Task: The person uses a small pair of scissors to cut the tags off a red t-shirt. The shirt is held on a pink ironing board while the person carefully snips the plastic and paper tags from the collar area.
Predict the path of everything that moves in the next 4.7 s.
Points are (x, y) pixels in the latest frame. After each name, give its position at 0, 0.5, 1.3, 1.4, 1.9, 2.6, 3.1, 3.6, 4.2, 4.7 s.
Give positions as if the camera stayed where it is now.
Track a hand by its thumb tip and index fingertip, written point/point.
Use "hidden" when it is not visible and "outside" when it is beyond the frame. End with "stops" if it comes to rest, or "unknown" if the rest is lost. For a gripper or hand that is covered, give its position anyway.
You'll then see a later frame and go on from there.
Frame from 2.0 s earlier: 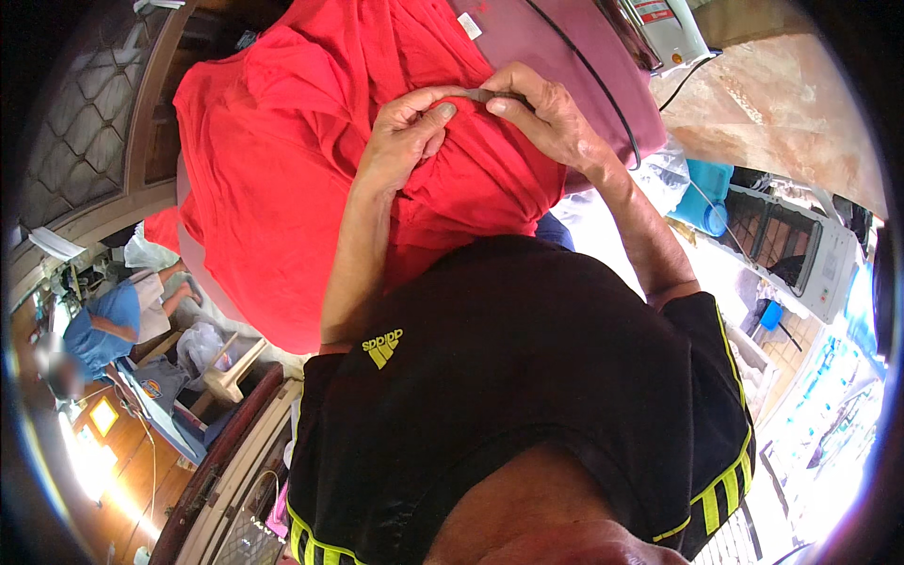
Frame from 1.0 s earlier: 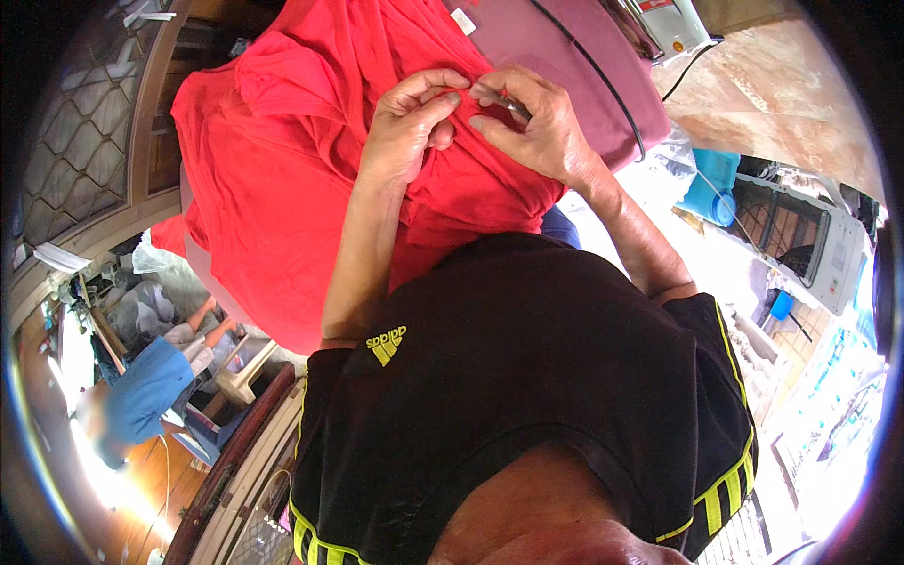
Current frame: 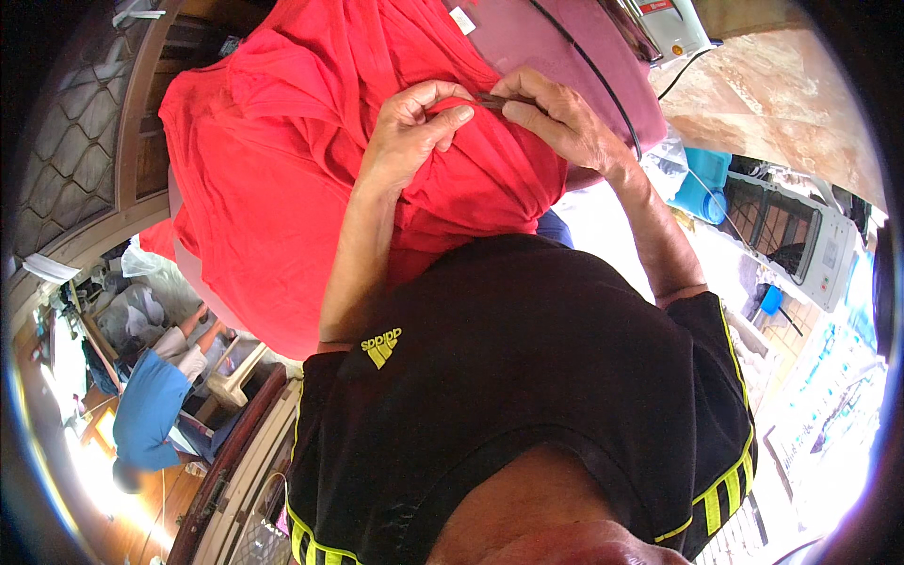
red t-shirt: (333, 155) (333, 156) (354, 172) (356, 177) (362, 178) (360, 181) (355, 166) (355, 163) (361, 133) (368, 135)
small metal scissors: (501, 102) (487, 98) (514, 131) (515, 122) (511, 164) (529, 80) (539, 33) (585, 80) (568, 137) (554, 117)
left hand: (471, 111)/(472, 98) (468, 119)/(467, 96) (439, 161)/(449, 145) (440, 157)/(447, 142) (409, 177)/(402, 182) (387, 186)/(389, 166) (394, 188)/(399, 169) (477, 105)/(476, 81) (484, 84)/(489, 78) (518, 135)/(518, 99)
right hand: (506, 108)/(498, 93) (492, 103)/(482, 88) (517, 113)/(493, 116) (507, 113)/(486, 112) (491, 174)/(474, 158) (550, 34)/(546, 33) (508, 40)/(515, 35) (554, 75)/(558, 68) (539, 131)/(546, 116) (527, 112)/(528, 110)

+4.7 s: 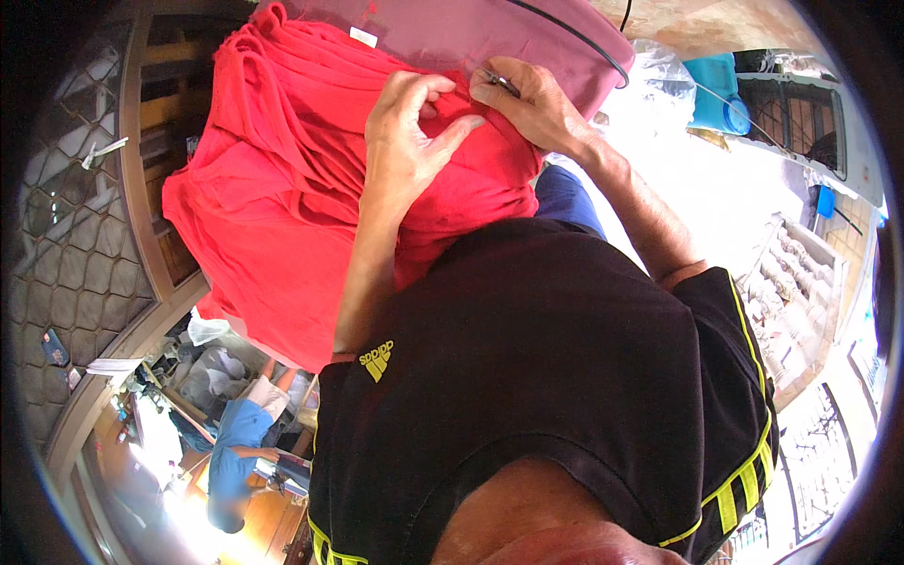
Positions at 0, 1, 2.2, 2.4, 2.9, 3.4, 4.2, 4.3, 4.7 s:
red t-shirt: (328, 177) (328, 174) (322, 193) (322, 198) (321, 199) (324, 202) (329, 191) stops
small metal scissors: (501, 83) (481, 105) (456, 67) (450, 75) (422, 93) (420, 87) (464, 74) (463, 73) (451, 55)
left hand: (471, 117)/(451, 84) (443, 88)/(437, 93) (401, 113)/(395, 106) (407, 113)/(401, 104) (384, 107)/(385, 106) (383, 101)/(382, 96) (425, 106)/(411, 93) (432, 105)/(416, 90) (432, 94)/(418, 86)
right hand: (470, 91)/(474, 88) (486, 110)/(479, 96) (430, 86)/(412, 62) (436, 100)/(427, 72) (426, 98)/(423, 84) (427, 92)/(424, 81) (440, 92)/(437, 80) (439, 90)/(436, 80) (430, 78)/(442, 72)

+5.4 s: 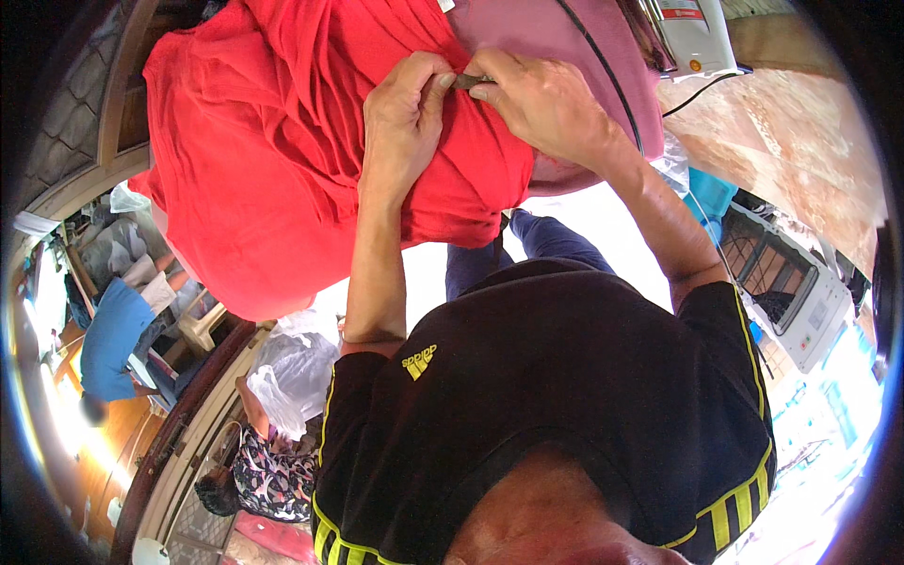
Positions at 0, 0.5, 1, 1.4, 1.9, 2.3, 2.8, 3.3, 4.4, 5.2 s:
red t-shirt: (319, 127) (357, 128) (317, 128) (294, 141) (287, 165) (284, 163) (291, 160) (286, 168) stops
small metal scissors: (475, 82) (577, 62) (499, 35) (422, 67) (437, 83) (431, 104) (432, 97) (394, 128) (428, 97) (449, 138)
left hand: (443, 74)/(444, 71) outside (444, 84)/(437, 70) (383, 124)/(377, 109) (365, 151)/(353, 138) (379, 150)/(372, 132) (383, 127)/(378, 122) (358, 131)/(354, 130) (381, 135)/(362, 123) (393, 159)/(387, 146)
right hand: (474, 90)/(481, 72) (570, 73)/(563, 64) (479, 43)/(452, 29) (434, 77)/(374, 74) (410, 94)/(400, 71) (413, 114)/(405, 96) (414, 115)/(416, 90) (397, 139)/(398, 116) (423, 109)/(421, 95) (446, 146)/(423, 118)

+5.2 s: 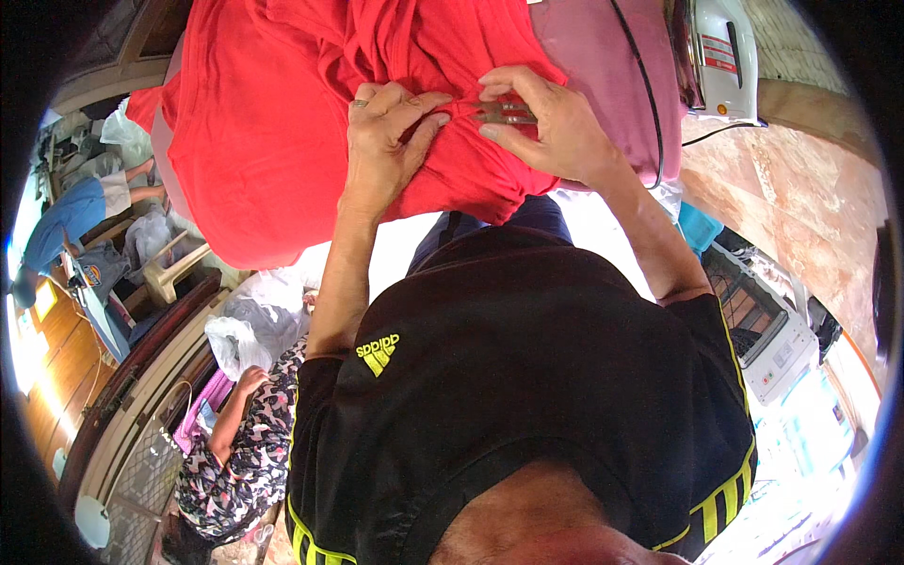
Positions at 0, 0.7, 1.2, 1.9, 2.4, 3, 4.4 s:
small metal scissors: (504, 113) (468, 105) (492, 91) (500, 58) (471, 69) (507, 85) (477, 84)
left hand: (441, 119)/(441, 105) (433, 99)/(437, 97) (394, 200)/(398, 194) (455, 95)/(457, 83) (453, 92)/(455, 79) (446, 80)/(451, 100) (444, 88)/(456, 88)
right hand: (498, 120)/(486, 88) (478, 115)/(472, 94) (476, 110)/(470, 84) (485, 62)/(477, 50) (470, 78)/(458, 65) (472, 113)/(481, 72) (461, 98)/(454, 76)

